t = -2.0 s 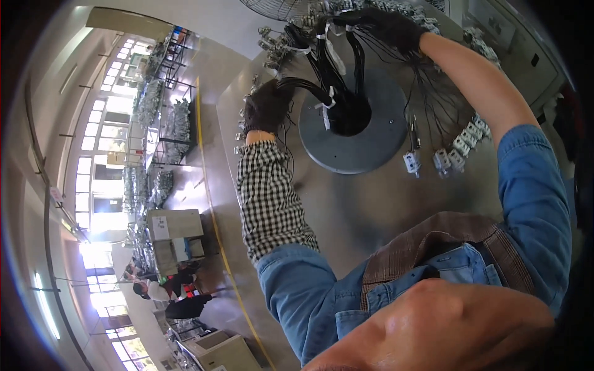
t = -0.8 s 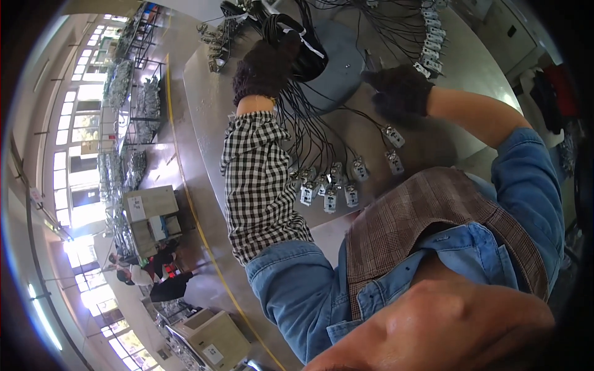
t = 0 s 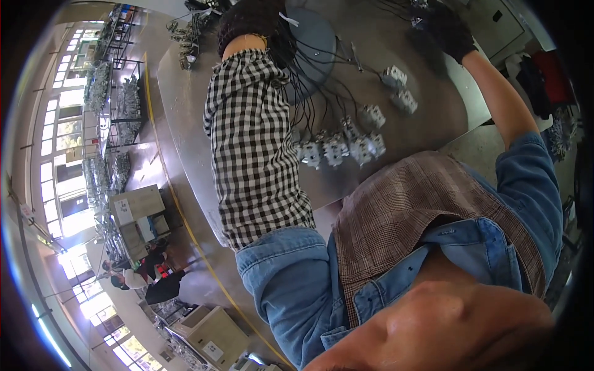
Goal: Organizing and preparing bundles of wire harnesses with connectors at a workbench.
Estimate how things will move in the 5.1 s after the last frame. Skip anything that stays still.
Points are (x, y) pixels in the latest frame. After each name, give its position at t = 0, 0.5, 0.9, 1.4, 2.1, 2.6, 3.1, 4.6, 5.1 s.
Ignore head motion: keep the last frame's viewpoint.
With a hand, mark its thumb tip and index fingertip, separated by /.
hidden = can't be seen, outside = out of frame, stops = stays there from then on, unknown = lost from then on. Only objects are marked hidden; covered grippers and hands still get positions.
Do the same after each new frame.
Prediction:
tied black wire harness bundle with metal connectors: (311, 97) (301, 92) (312, 91) (336, 86) (346, 81) (351, 78) (359, 78) (361, 73) (363, 73)
tied black wire harness bundle with metal connectors: (399, 9) (356, 36) hidden hidden hidden hidden hidden hidden hidden
left hand: (268, 15)/(252, 20) (307, 156)/(276, 115) (300, 172)/(274, 145) (341, 194)/(313, 143) (347, 178)/(326, 141) (352, 167)/(346, 144) (363, 161)/(360, 143) (336, 167)/(339, 145) (349, 174)/(345, 146)
right hand: (424, 36)/(414, 10) (379, 136)/(365, 121) (401, 121)/(386, 104) (374, 158)/(365, 132) (375, 163)/(366, 133) (379, 166)/(375, 132) (362, 157)/(353, 147) (354, 178)/(335, 150) (362, 167)/(348, 144)

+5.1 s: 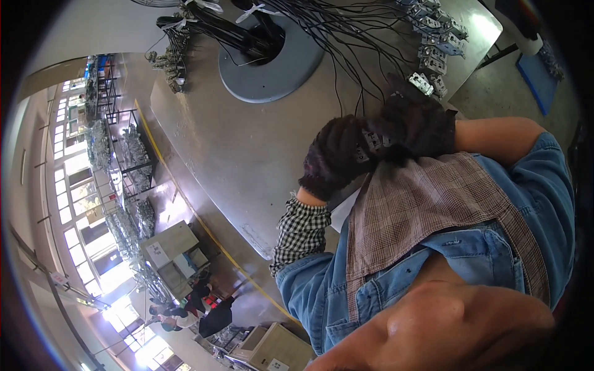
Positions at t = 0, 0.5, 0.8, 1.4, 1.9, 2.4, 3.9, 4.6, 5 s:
tied black wire harness bundle with metal connectors: (353, 35) (359, 33) (359, 29) (360, 27) (357, 26) (365, 22) (361, 22) (363, 16) (359, 14)
left hand: (374, 154)/(360, 123) (388, 149)/(362, 114) (396, 143)/(378, 112) (394, 136)/(378, 103) (396, 131)/(385, 104) (405, 136)/(389, 96) (444, 111)/(414, 86) (431, 113)/(403, 84) (439, 107)/(417, 67)
right hand: (386, 142)/(363, 119) (393, 139)/(376, 104) (399, 127)/(379, 98) (399, 135)/(385, 98) (398, 132)/(382, 97) (424, 116)/(411, 87) (436, 118)/(418, 74) (443, 101)/(424, 66) (442, 93)/(426, 68)

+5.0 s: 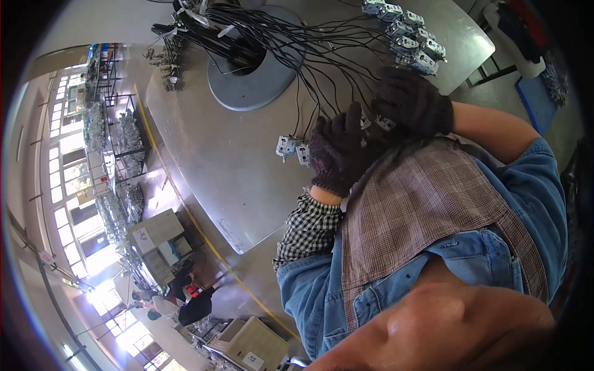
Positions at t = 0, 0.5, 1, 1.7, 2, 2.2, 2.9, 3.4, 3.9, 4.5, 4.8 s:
tied black wire harness bundle with metal connectors: (311, 51) (312, 49) (317, 48) (316, 44) (320, 43) (316, 49) (309, 55) (310, 58) (326, 53) (326, 56) (322, 60)
left hand: (381, 139)/(358, 103) (383, 131)/(357, 107) (380, 121)/(357, 105) (425, 95)/(396, 72) (420, 106)/(398, 86) (420, 106)/(395, 90) (411, 109)/(389, 94) (407, 113)/(386, 98) (436, 88)/(404, 64) (431, 84)/(400, 69) (441, 76)/(409, 62)
right hand: (388, 124)/(371, 102) (383, 121)/(364, 96) (378, 119)/(366, 92) (415, 66)/(402, 35) (409, 80)/(396, 66) (419, 87)/(398, 63) (412, 108)/(384, 81) (399, 97)/(380, 83) (432, 71)/(414, 54) (430, 66)/(403, 52) (417, 63)/(394, 52)

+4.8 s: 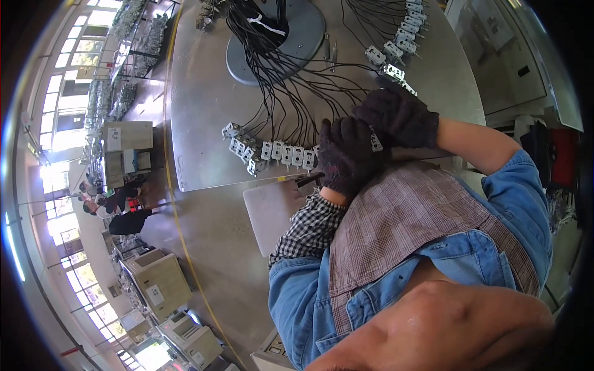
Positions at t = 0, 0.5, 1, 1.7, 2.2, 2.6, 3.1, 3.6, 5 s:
tied black wire harness bundle with metal connectors: (292, 88) (294, 89) (296, 96) (289, 92) (288, 96) (298, 98) (297, 105) (294, 104) (320, 79)
left hand: (386, 148)/(362, 123) (384, 148)/(364, 126) (380, 145)/(361, 132) (381, 149)/(357, 128) (405, 132)/(383, 109) (396, 136)/(376, 120) (389, 155)/(373, 135) (411, 133)/(386, 111) (286, 81)/(287, 68)
right hand: (376, 127)/(357, 109) (381, 134)/(366, 117) (380, 136)/(368, 123) (384, 129)/(361, 95) (385, 113)/(369, 100) (392, 136)/(386, 118) (387, 139)/(379, 123) (396, 110)/(385, 88) (291, 36)/outside

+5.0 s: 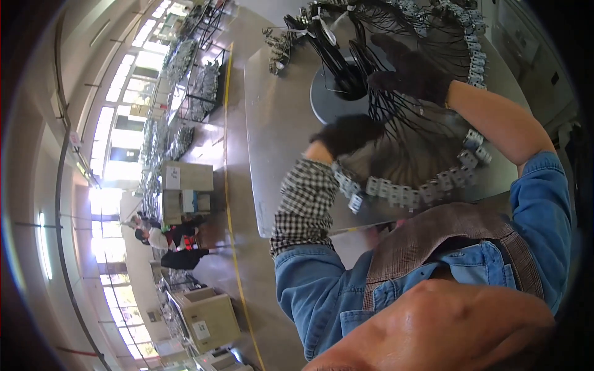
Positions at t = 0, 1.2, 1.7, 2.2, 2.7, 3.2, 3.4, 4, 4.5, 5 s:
tied black wire harness bundle with metal connectors: (399, 121) (408, 114) (408, 114) (395, 106) (394, 107) (411, 69) (424, 71) (440, 67) hidden hidden
tied black wire harness bundle with metal connectors: (429, 32) (396, 15) (341, 21) hidden hidden hidden hidden hidden hidden hidden
tied black wire harness bundle with metal connectors: (290, 37) (268, 73) (267, 90) (263, 105) (265, 110) (280, 129) (284, 133) (321, 144) (374, 132) (374, 137)
left hand: (369, 124)/(366, 112) (285, 72)/(276, 72) (292, 84)/(284, 83) (285, 85)/(278, 84) (285, 82)/(279, 81) (288, 92)/(281, 85) (295, 80)/(296, 78) (299, 76)/(298, 60) (320, 101)/(302, 73) (331, 186)/(315, 156)
right hand: (374, 80)/(372, 35) (398, 11)/(396, 0) (336, 14)/(330, 6) (329, 25)/(330, 7) (342, 62)/(348, 62) (356, 36)/(350, 1) (368, 17)/outside (374, 97)/(356, 64) (445, 146)/(441, 105) (404, 142)/(403, 88)

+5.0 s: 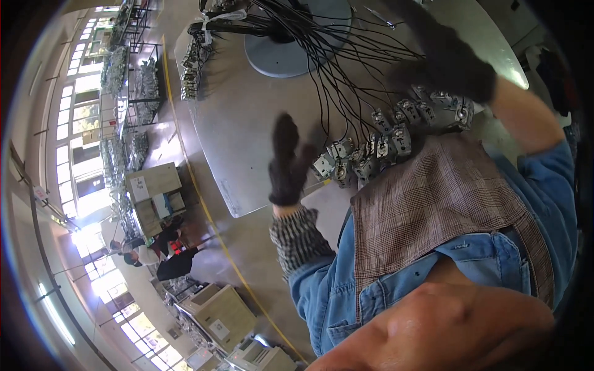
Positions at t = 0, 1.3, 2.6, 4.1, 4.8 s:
tied black wire harness bundle with metal connectors: (353, 70) (342, 69) (362, 56) (365, 64) (367, 59)
left hand: (309, 143)/(280, 113) (322, 25)/(310, 14) (330, 147)/(317, 132) (363, 175)/(350, 140) (356, 159)/(351, 132)
right hand: (390, 71)/(378, 7) (348, 62)/(320, 26) (399, 120)/(386, 91) (360, 183)/(335, 145) (382, 151)/(376, 128)

